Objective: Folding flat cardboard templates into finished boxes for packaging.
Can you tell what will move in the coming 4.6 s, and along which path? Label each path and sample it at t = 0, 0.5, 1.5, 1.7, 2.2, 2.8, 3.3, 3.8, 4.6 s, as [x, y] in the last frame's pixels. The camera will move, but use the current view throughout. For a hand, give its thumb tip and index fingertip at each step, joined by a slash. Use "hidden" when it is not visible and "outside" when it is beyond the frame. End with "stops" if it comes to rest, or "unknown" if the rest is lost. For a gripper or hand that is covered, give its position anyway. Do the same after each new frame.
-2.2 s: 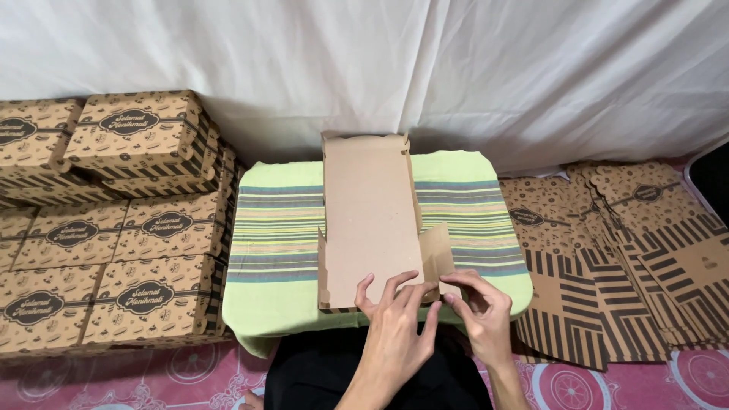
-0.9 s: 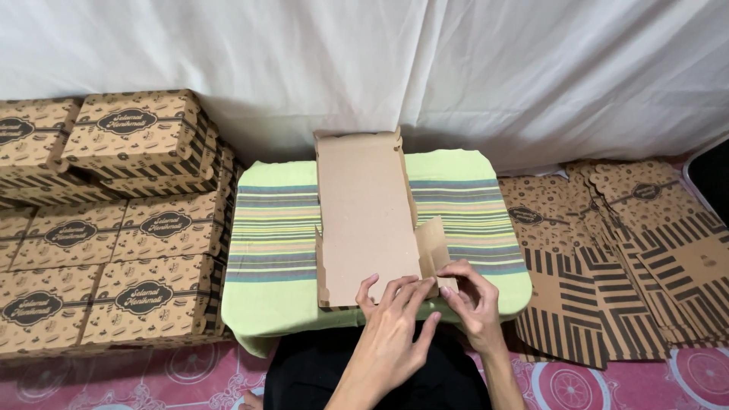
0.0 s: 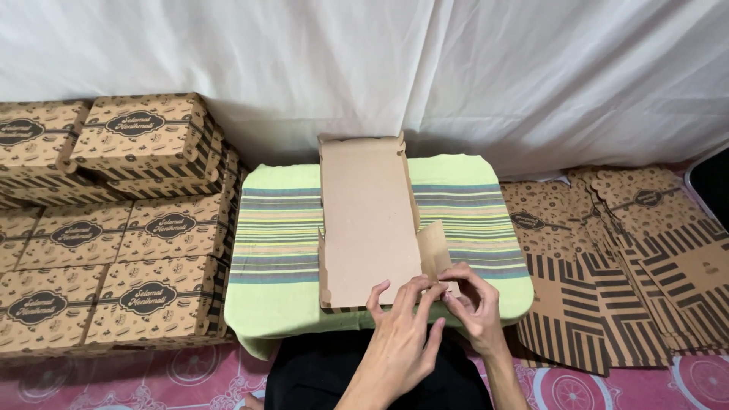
left hand: [438, 325]/[443, 288] [439, 324]/[445, 282] [425, 285]/[433, 259] [423, 283]/[425, 261] [431, 289]/[424, 270] [427, 286]/[428, 270] [415, 286]/[422, 283] [378, 254]/[371, 211] [324, 282]/[327, 224]
right hand: [443, 301]/[439, 280] [440, 298]/[438, 280] [443, 301]/[440, 277] [443, 301]/[440, 277] [434, 310]/[431, 276] [433, 303]/[432, 277] [438, 305]/[432, 281] [442, 299]/[447, 290] [421, 265]/[452, 213]

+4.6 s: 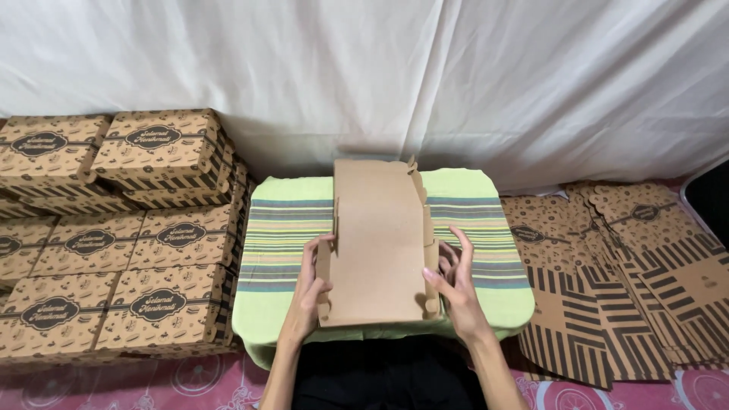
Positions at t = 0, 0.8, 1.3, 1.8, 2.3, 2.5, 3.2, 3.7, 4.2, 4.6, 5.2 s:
brown cardboard box template with hinged lid: [379, 243] [384, 220] [386, 225] [384, 223] [371, 216] stops
left hand: [331, 292]/[334, 236] [342, 251]/[332, 212] [330, 242]/[332, 225] [323, 232]/[338, 216] [326, 230]/[323, 218] [326, 231]/[315, 217] [316, 236]/[310, 213] [328, 237]/[309, 213] [327, 235]/[309, 208] [338, 242]/[317, 206] [337, 245]/[320, 206]
right hand: [425, 277]/[454, 226] [428, 266]/[439, 224] [430, 263]/[435, 232] [427, 266]/[431, 236] [404, 233]/[402, 198] [364, 236]/[337, 216] [349, 238]/[329, 220] [344, 245]/[328, 231] [343, 249]/[327, 234] [346, 244]/[330, 231] [332, 230]/[334, 239]

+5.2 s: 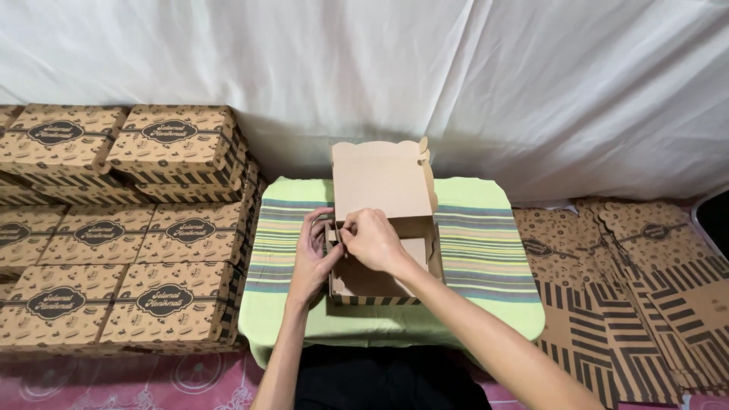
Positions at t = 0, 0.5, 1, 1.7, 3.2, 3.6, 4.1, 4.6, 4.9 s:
brown cardboard box template with hinged lid: [385, 220] [383, 220] [382, 221] [382, 224] [381, 230] stops
left hand: [348, 248]/[333, 209] [339, 248]/[321, 207] [338, 254]/[323, 207] [340, 251]/[341, 239] [332, 240]/[335, 239] [332, 242]/[334, 241] stops
right hand: [343, 233]/[345, 242] [344, 237]/[342, 243] [340, 238]/[337, 245] [341, 239]/[338, 246] [434, 238]/[440, 217] [441, 237]/[437, 222] [437, 229]/[439, 223] [420, 233]/[431, 226] [420, 233]/[431, 228]

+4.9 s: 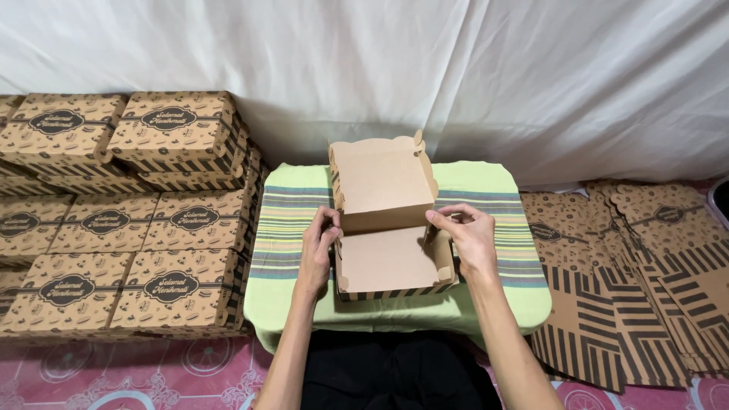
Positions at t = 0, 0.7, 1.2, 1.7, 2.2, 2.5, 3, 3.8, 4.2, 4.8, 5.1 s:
brown cardboard box template with hinged lid: [388, 219] [389, 218] [389, 217] [385, 215] [385, 214] [386, 214] [387, 213] [390, 212] [385, 213] [373, 180] [357, 186]
left hand: [337, 229]/[340, 227] [337, 229]/[340, 227] [338, 229]/[340, 227] [356, 207]/[353, 200] [424, 220]/[412, 202] [424, 222]/[411, 198] [419, 224]/[402, 202] [371, 207]/[350, 186] [346, 232]/[334, 198] [376, 232]/[377, 233] [393, 236]/[371, 224]
right hand: [425, 217]/[437, 211] [436, 221]/[442, 209] [433, 223]/[440, 206] [431, 217]/[436, 210] [436, 215]/[449, 211] [436, 216]/[451, 215] [432, 221]/[439, 213] [436, 222]/[431, 228] [432, 226]/[425, 230] [447, 230]/[426, 196] [429, 233]/[445, 188]

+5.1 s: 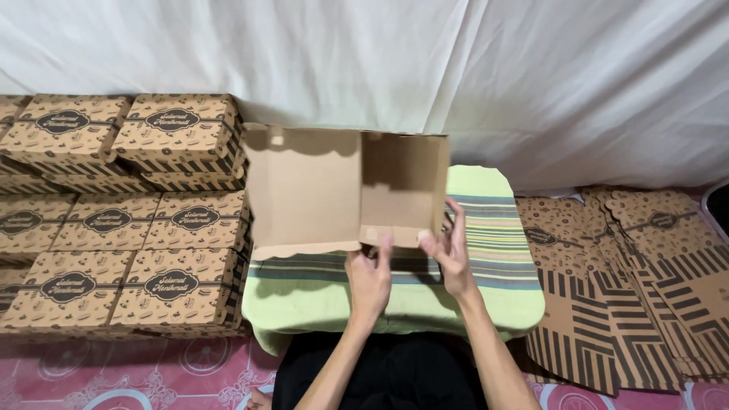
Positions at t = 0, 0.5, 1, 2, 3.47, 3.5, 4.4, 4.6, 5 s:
brown cardboard box template with hinged lid: [355, 191] [384, 212] [398, 219] [396, 225] [396, 232] [396, 232] [392, 235] stops
left hand: [390, 241]/[369, 229] [307, 226]/[300, 215] [346, 228]/[343, 210] [409, 273]/[401, 238] [360, 300]/[363, 287] [362, 300]/[365, 284] [349, 289]/[337, 249] [345, 288]/[337, 248] [341, 289]/[337, 249]
right hand: [426, 238]/[442, 194] [481, 203]/[476, 187] [443, 170]/[449, 138] [408, 290]/[409, 243] [442, 294]/[433, 278] [441, 295]/[431, 275] stops

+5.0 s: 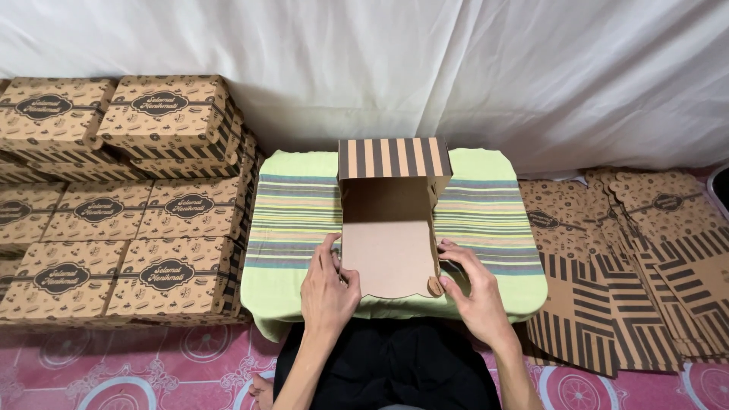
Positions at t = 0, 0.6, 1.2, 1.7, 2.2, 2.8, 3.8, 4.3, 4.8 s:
brown cardboard box template with hinged lid: [390, 218] [391, 217] [392, 216] [391, 216] [392, 217] [392, 213] [396, 205] stops
left hand: [340, 272]/[335, 232] [356, 269]/[352, 242] [361, 274]/[361, 267] [356, 283]/[361, 270] [346, 287]/[360, 274] [348, 278]/[350, 267] [349, 259]/[349, 241] [351, 260]/[347, 232] [351, 257]/[345, 228]
right hand: [439, 281]/[436, 256] [440, 281]/[436, 257] [439, 282]/[435, 259] [440, 283]/[425, 265] [433, 290]/[422, 260] [440, 277]/[431, 264] [352, 264]/[351, 256] stops

